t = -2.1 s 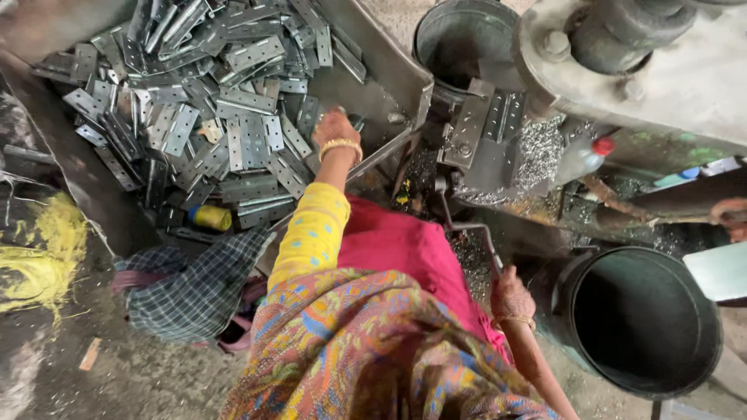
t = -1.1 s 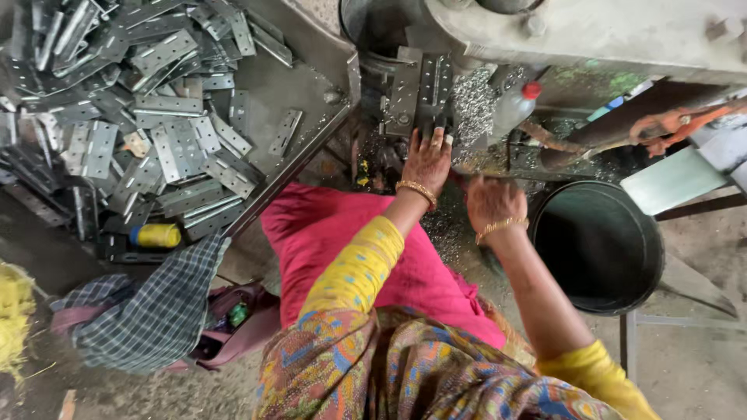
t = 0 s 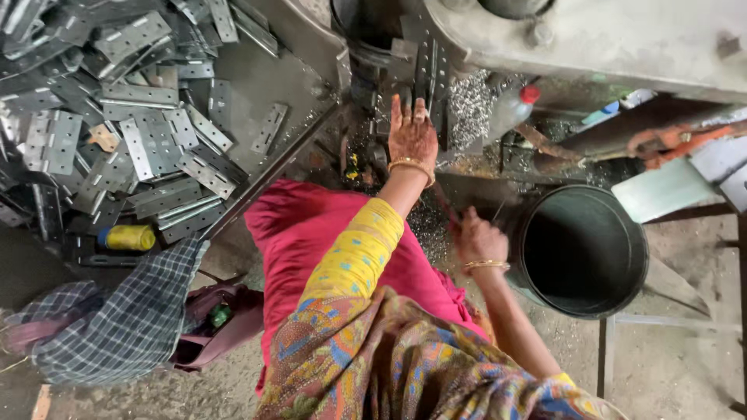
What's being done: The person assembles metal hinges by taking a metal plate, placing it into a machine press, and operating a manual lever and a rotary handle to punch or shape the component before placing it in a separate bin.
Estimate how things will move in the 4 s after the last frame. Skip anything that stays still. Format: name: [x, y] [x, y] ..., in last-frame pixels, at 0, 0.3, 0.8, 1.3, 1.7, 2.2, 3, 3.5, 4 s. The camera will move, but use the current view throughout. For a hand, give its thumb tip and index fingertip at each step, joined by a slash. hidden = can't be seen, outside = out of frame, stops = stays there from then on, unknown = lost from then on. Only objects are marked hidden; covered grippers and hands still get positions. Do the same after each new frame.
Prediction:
bent metal lever handle: [444, 202] [447, 207] [441, 198] [431, 202] [452, 176] [457, 197] [433, 200] stops
small stack of steel hinges: [420, 103] [424, 106] [420, 91] [417, 80] [418, 133] [428, 113] [420, 100] [418, 95] [421, 89]
left hand: [426, 134]/[422, 122] [424, 129]/[422, 113] [427, 115]/[420, 107] [428, 107]/[426, 86] [421, 162]/[423, 142] [436, 146]/[432, 140] [426, 138]/[420, 135] [424, 134]/[419, 131] [419, 139]/[416, 124]
right hand: [457, 227]/[472, 219] [459, 228]/[469, 228] [453, 229]/[470, 226] [439, 236]/[454, 234] [466, 192]/[481, 184] [464, 212]/[478, 198] [447, 234]/[461, 226] [440, 239]/[454, 232] [449, 242]/[466, 240]

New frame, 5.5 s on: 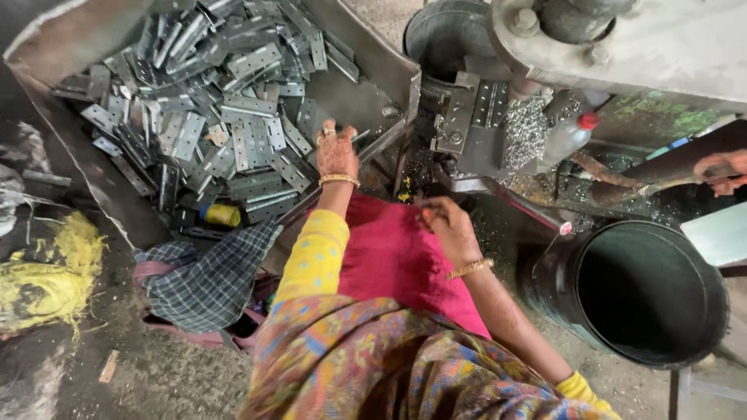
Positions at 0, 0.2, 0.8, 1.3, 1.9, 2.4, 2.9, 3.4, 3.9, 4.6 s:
bent metal lever handle: [500, 191] [500, 191] [500, 191] [493, 206] [487, 218] [491, 217] [487, 218] [495, 217] [486, 219] [504, 197]
small stack of steel hinges: [347, 135] [415, 158] [494, 168] [484, 154] [487, 121] [488, 121] [487, 116] [490, 113] [485, 107] [489, 133]
left hand: [346, 150]/[352, 132] [409, 174]/[402, 155] [469, 183]/[475, 165] [463, 159]/[458, 148] [482, 157]/[479, 145] [484, 151]/[485, 128] [476, 155]/[474, 149] [483, 145]/[486, 126] [477, 134]/[477, 119] [494, 150]/[496, 137]
right hand: [430, 215]/[425, 204] [427, 201]/[439, 178] [489, 198]/[499, 177] [503, 183]/[521, 158] [495, 260]/[510, 253] [497, 248]/[514, 240] [496, 259]/[512, 260] [500, 255]/[519, 261] [494, 261]/[508, 257] [510, 215]/[523, 208]

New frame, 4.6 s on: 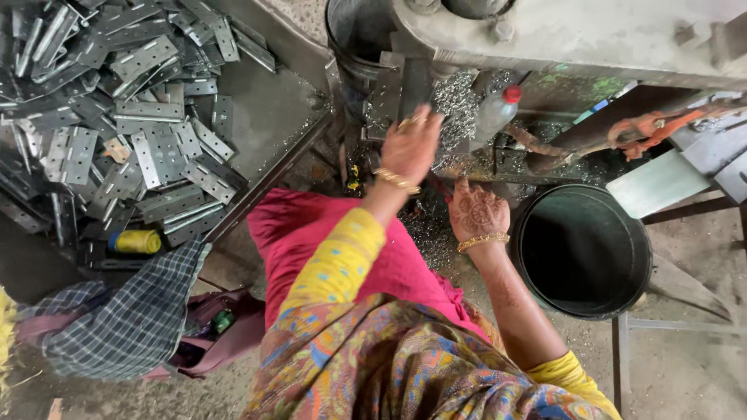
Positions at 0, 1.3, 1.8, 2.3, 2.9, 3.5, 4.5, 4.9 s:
bent metal lever handle: [439, 184] [435, 203] [437, 203] [431, 214] [435, 195] [441, 194] [432, 196] [434, 196]
small stack of steel hinges: [416, 119] [398, 115] [400, 105] [391, 93] [398, 95] [398, 95] [398, 95] hidden
small stack of steel hinges: hidden hidden hidden hidden hidden [274, 106] [407, 115] [414, 107]
left hand: [431, 132]/[432, 119] [414, 145]/[412, 135] [417, 131]/[412, 122] [418, 140]/[417, 131] [215, 150]/[148, 148] [282, 113]/[278, 107] [419, 144]/[415, 135] [422, 139]/[418, 136]
right hand: [453, 197]/[465, 189] [451, 236]/[466, 233] [448, 245]/[465, 242] [443, 242]/[458, 240] [474, 204]/[473, 196] [465, 235]/[474, 223] [443, 232]/[456, 234] [450, 237]/[460, 230]

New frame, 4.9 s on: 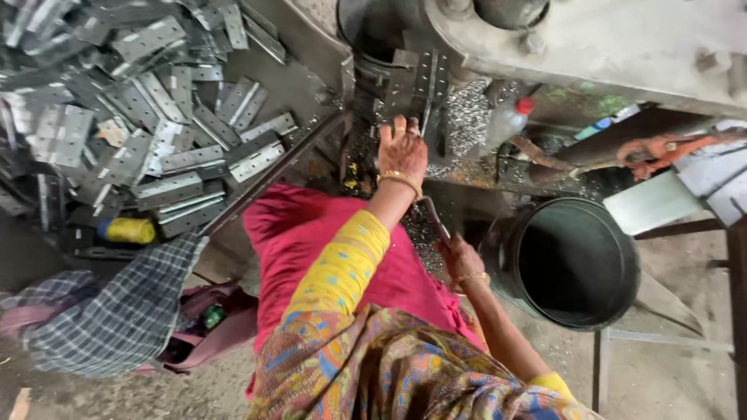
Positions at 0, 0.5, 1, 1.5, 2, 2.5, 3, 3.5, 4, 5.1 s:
bent metal lever handle: [428, 207] [435, 209] [426, 222] [428, 222] [434, 194] [436, 206] [433, 215] [426, 211] [428, 218] [433, 215]
small stack of steel hinges: [414, 119] [417, 115] [418, 114] [420, 109] [419, 157] [417, 148] [415, 136] [412, 117] [418, 113] [417, 108]
left hand: [421, 151]/[417, 147] [422, 142]/[417, 138] [418, 134]/[419, 120] [418, 128]/[417, 113] [420, 166]/[424, 156] [414, 171]/[410, 167] [415, 159]/[411, 150] [417, 147]/[412, 142] [418, 145]/[416, 132] [319, 140]/[313, 124]
right hand: [442, 248]/[452, 242] [449, 240]/[465, 241] [434, 252]/[453, 254] [435, 253]/[448, 254] [453, 213]/[466, 207] [451, 232]/[464, 224] [445, 243]/[457, 243] [434, 250]/[450, 254] [434, 250]/[449, 246] [442, 254]/[454, 253]

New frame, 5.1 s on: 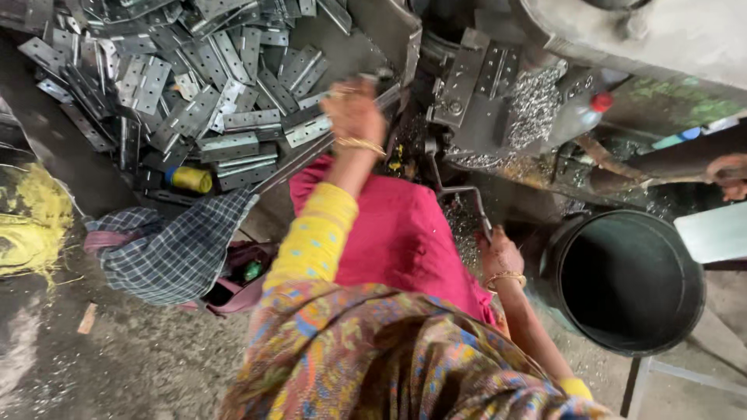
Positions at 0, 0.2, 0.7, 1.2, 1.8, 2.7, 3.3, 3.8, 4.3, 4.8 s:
bent metal lever handle: [475, 194] [463, 194] [461, 188] [457, 192] [460, 179] [477, 191] [470, 197] [459, 201] [461, 200] [483, 180]
small stack of steel hinges: [307, 128] [307, 128] [299, 105] [296, 106] [295, 96] [471, 116] [467, 100] [464, 89] [465, 80] [467, 125]
left hand: [369, 103]/[366, 85] [323, 101]/[320, 79] [315, 104]/[314, 98] [311, 103]/[311, 93] [299, 101]/[299, 92] [472, 141]/[470, 126] [467, 119]/[464, 104] [460, 118]/[468, 97] [471, 107]/[471, 92] [469, 142]/[473, 133]
right hand: [479, 233]/[492, 234] [471, 240]/[484, 239] [467, 226]/[483, 223] [464, 233]/[476, 225] [467, 215]/[489, 202] [481, 222]/[496, 220] [474, 227]/[491, 230] [462, 237]/[478, 238] [460, 234]/[477, 229] [490, 202]/[506, 196]

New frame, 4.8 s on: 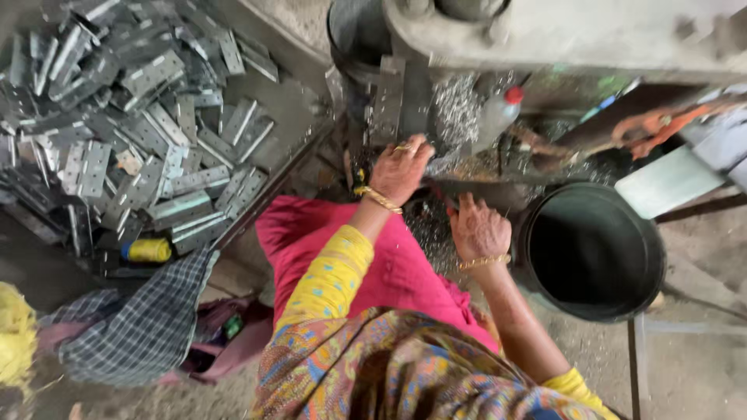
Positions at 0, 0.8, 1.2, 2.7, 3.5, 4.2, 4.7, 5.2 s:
bent metal lever handle: [440, 190] [433, 203] [430, 199] [426, 203] [431, 200] [435, 195] [443, 210] [440, 206]
small stack of steel hinges: [413, 142] [412, 118] [410, 107] [412, 94] [412, 94] [412, 94] [412, 94] hidden
small stack of steel hinges: [242, 191] [242, 191] [242, 191] [242, 191] [238, 186] [396, 136] [416, 140] [408, 120]
left hand: [421, 156]/[423, 147] [412, 148]/[407, 139] [416, 140]/[411, 135] [389, 130]/[389, 106] [242, 189]/[230, 167] [392, 144]/[402, 120] [432, 149]/[428, 135] [418, 139]/[410, 124]
right hand: [451, 210]/[466, 201] [446, 241]/[462, 236] [445, 231]/[462, 230] [440, 245]/[455, 240] [456, 223]/[466, 213] [450, 220]/[465, 206] [446, 226]/[466, 207] [449, 236]/[465, 231]

